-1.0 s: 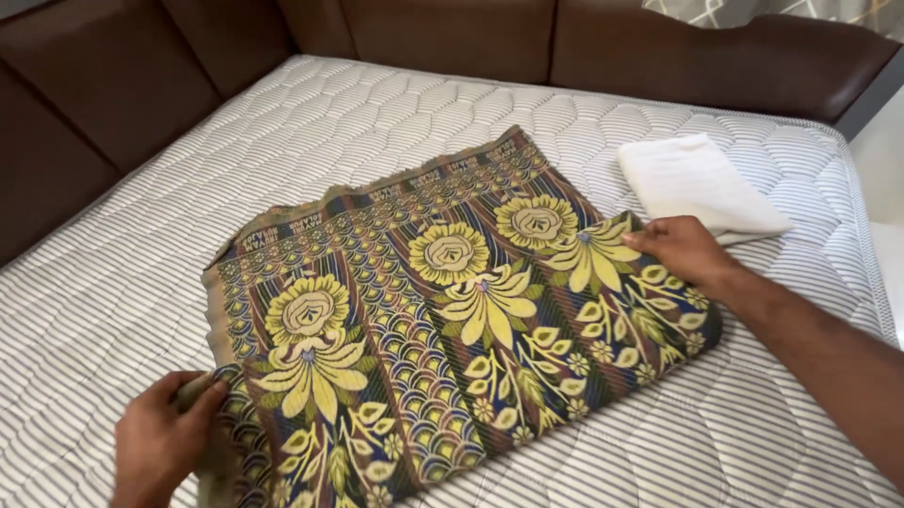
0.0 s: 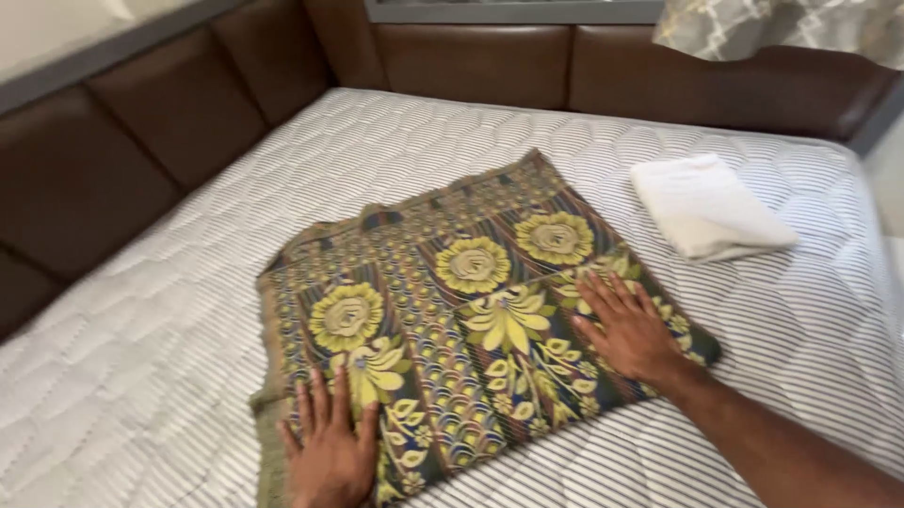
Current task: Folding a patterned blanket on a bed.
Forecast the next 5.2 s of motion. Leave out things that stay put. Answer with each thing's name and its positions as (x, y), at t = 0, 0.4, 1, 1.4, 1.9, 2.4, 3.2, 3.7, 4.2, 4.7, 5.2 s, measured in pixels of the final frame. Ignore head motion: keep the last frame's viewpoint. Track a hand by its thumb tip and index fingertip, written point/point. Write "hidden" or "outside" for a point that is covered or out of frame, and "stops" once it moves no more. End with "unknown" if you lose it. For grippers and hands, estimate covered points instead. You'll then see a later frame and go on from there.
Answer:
floral patterned blanket: (459, 327) (464, 323) (462, 326) (462, 326) (458, 321) (461, 330) (475, 350) (497, 377) (487, 355) (475, 335) (441, 305)
left hand: (371, 403)/(334, 365) (379, 402)/(340, 365) (354, 417)/(330, 380) (345, 409)/(316, 379) (378, 485)/(335, 419) outside/(334, 438) outside/(360, 464) (328, 491)/(330, 472) (310, 402)/(308, 399) (308, 395)/(298, 409) (249, 310)/(246, 316)
right hand: (578, 323)/(581, 279) (580, 322)/(583, 277) (579, 312)/(589, 267) (583, 315)/(597, 270) (603, 345)/(622, 293) (659, 400)/(645, 336) (720, 369)/(671, 337) (751, 313)/(732, 325) (617, 258)/(606, 244) (611, 254)/(620, 224) (576, 173)/(583, 167)

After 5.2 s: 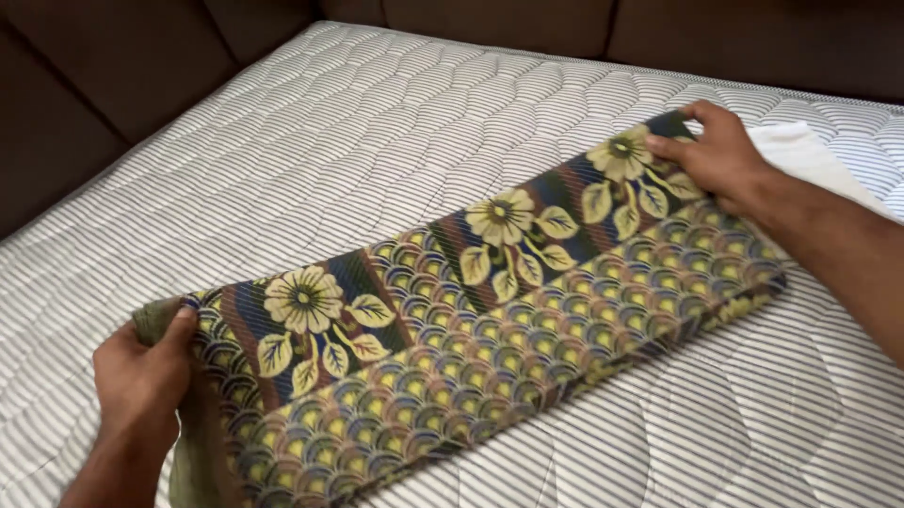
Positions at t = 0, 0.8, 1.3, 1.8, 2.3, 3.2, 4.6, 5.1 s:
floral patterned blanket: (459, 317) (479, 332) (522, 371) (527, 404) (561, 409) (561, 402) (566, 432) (555, 433)
left hand: (192, 316)/(190, 321) (378, 347)/(342, 287) (424, 411)/(396, 334) (383, 414)/(347, 357) outside/(283, 488) outside outside/(292, 484) outside/(292, 494)
right hand: (648, 146)/(656, 138) (558, 251)/(572, 198) (639, 311)/(671, 251) (662, 341)/(693, 276) (700, 353)/(717, 291) (724, 395)/(725, 334) (465, 453)/(481, 373) (462, 442)/(476, 371)

